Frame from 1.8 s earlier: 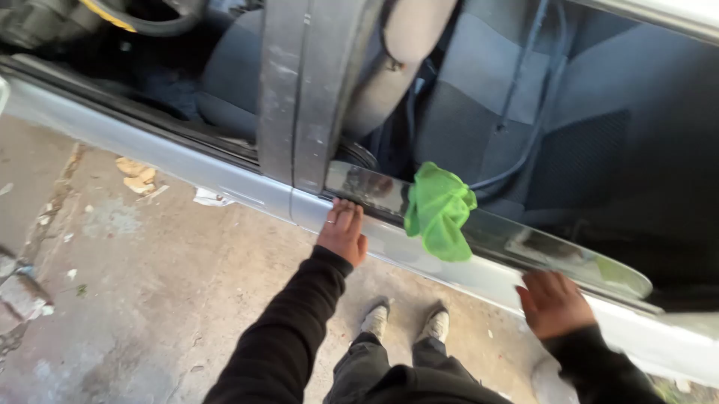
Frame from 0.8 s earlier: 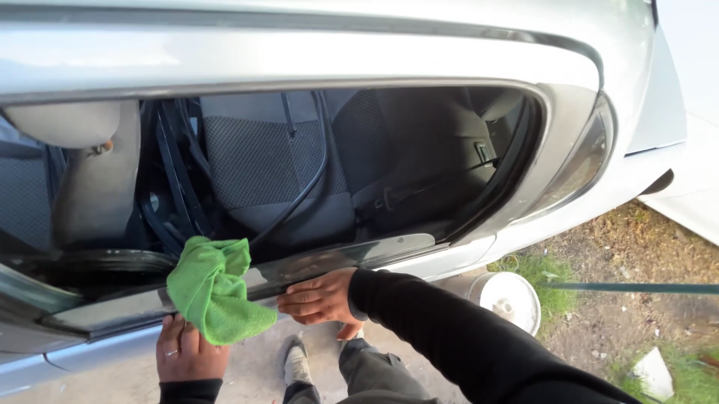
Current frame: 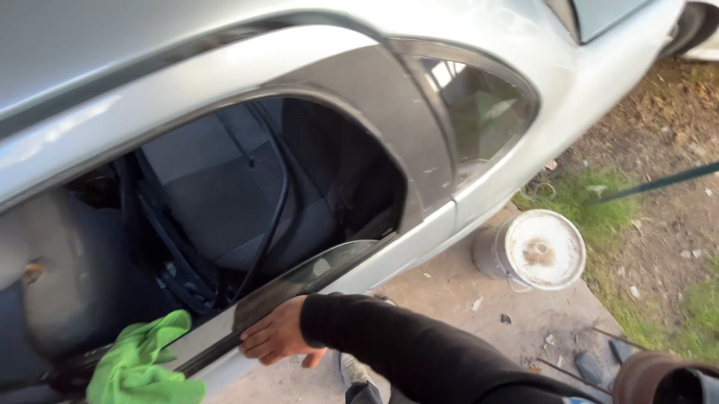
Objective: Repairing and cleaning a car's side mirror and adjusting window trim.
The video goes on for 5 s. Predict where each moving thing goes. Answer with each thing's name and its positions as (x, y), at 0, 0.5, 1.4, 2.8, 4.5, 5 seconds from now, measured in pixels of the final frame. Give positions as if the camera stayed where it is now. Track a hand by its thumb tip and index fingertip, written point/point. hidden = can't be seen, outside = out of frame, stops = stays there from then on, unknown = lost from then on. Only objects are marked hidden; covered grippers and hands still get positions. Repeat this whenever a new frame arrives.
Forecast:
black window trim strip: (238, 336) (294, 297) (278, 321) (274, 316) (304, 281) (289, 312)
left hand: (270, 280)/(263, 271) outside outside (161, 391)/outside (252, 326)/(262, 324) (251, 326)/(264, 325)
right hand: (308, 365)/(261, 356) (407, 304)/(387, 315) unknown

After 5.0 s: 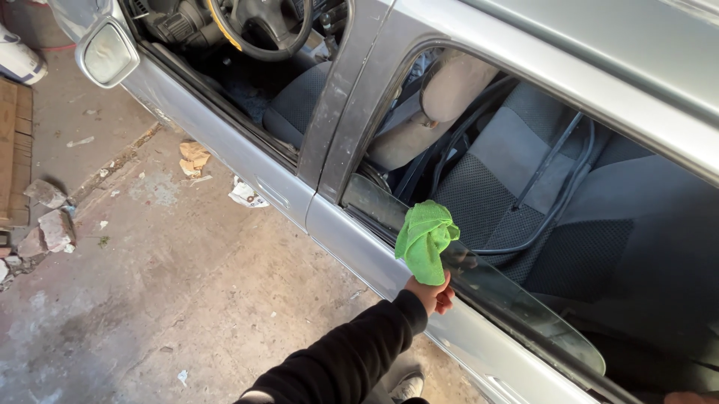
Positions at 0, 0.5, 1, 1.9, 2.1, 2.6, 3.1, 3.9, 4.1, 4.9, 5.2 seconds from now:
black window trim strip: (472, 301) (468, 300) (461, 293) (456, 291) (461, 289) (466, 287) (459, 287) (467, 295) (472, 285) (510, 311) (546, 356)
left hand: (447, 272)/(447, 281) (441, 271)/(440, 277) (431, 268)/(430, 276) (366, 222)/(338, 209) (380, 239)/(367, 219) (446, 304)/(458, 280) (444, 297)/(460, 279) (514, 402)/outside (518, 400)/(570, 401) outside outside

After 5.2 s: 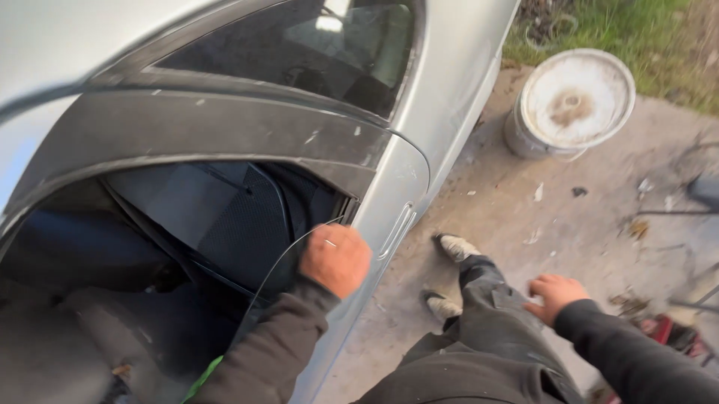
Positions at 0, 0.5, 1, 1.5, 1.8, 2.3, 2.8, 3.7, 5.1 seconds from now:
black window trim strip: (301, 320) (308, 316) (306, 307) (278, 326) (257, 340) (322, 297) (351, 253) (346, 284) (308, 328)
left hand: (365, 255)/(359, 239) (359, 205)/(332, 197) (358, 203)/(339, 195) (356, 207)/(336, 200) (371, 252)/(352, 231) (319, 400)/outside outside (284, 401)/(282, 401) outside
right hand: (526, 308)/(532, 297) (506, 305)/(513, 296) (482, 280)/(485, 270) (488, 265)/(486, 255) (429, 245)/(429, 233) (373, 197)/(364, 191) (392, 172)/(374, 158) (399, 154)/(392, 151) unknown

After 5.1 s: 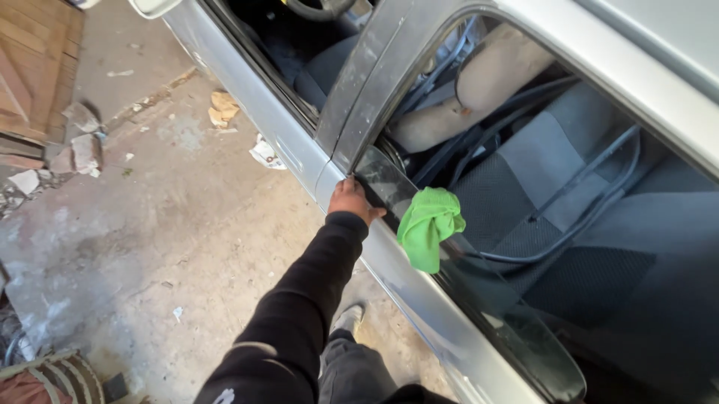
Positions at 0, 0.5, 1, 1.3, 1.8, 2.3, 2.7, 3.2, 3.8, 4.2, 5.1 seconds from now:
black window trim strip: (445, 285) (439, 281) (443, 272) (431, 249) (379, 195) (456, 283) (445, 272) (518, 334) (510, 364) (504, 354) (477, 293)
left hand: (384, 207)/(355, 177) (384, 211)/(360, 192) (384, 242)/(373, 193) (369, 226)/(368, 178) (362, 196)/(365, 184) (381, 222)/(379, 192) (406, 341)/(414, 323) outside outside outside (500, 400)/(509, 395)

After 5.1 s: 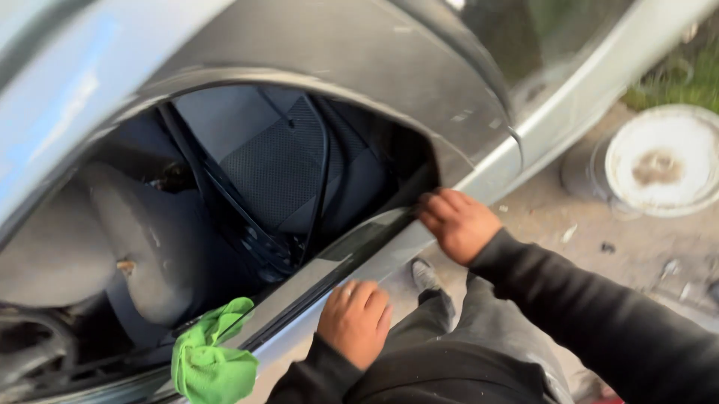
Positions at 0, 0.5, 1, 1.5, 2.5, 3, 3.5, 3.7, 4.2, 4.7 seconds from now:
black window trim strip: (281, 320) (287, 308) (280, 327) (296, 315) (329, 291) hidden hidden hidden (357, 267) (342, 272)
left hand: (389, 309)/(382, 302) (430, 223)/(417, 198) (423, 199)/(418, 201) (434, 219)/(416, 206) (418, 255)/(410, 246) (412, 259)/(405, 249) (407, 256)/(409, 245) (422, 235)/(415, 232) (440, 202)/(422, 202) (432, 210)/(413, 208)
right hand: (434, 226)/(419, 210) (443, 200)/(426, 178) (460, 219)/(447, 214) (475, 243)/(456, 212) (473, 209)/(442, 204) (472, 211)/(442, 207) (472, 213)/(443, 207) (456, 206)/(442, 207) (443, 214)/(448, 194) (437, 214)/(441, 205)

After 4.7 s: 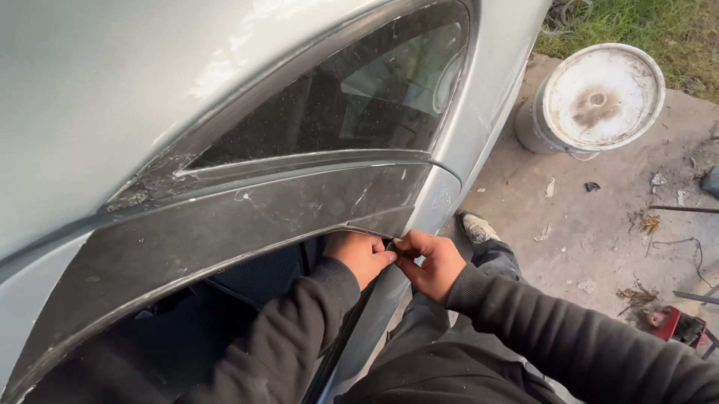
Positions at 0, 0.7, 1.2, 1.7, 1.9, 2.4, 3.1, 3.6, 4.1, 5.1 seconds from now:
black window trim strip: (335, 353) (330, 361) (321, 380) (318, 378) (316, 384) (330, 375) (345, 351) (341, 350) (341, 350) (340, 359)
left hand: (394, 258)/(377, 262) (384, 252)/(375, 255) (380, 261)/(372, 267) (380, 266)/(370, 268) (375, 265)/(365, 269) (391, 262)/(370, 264) (391, 260)/(374, 266) (391, 260)/(370, 267) (394, 258)/(369, 263) (396, 257)/(381, 239)
right hand: (398, 262)/(398, 252) (382, 251)/(392, 257) (383, 254)/(390, 271) (377, 246)/(379, 265) (375, 252)/(378, 264) (392, 260)/(393, 276) (392, 260)/(395, 270) (394, 259)/(393, 269) (393, 256)/(395, 267) (413, 283)/(420, 282)

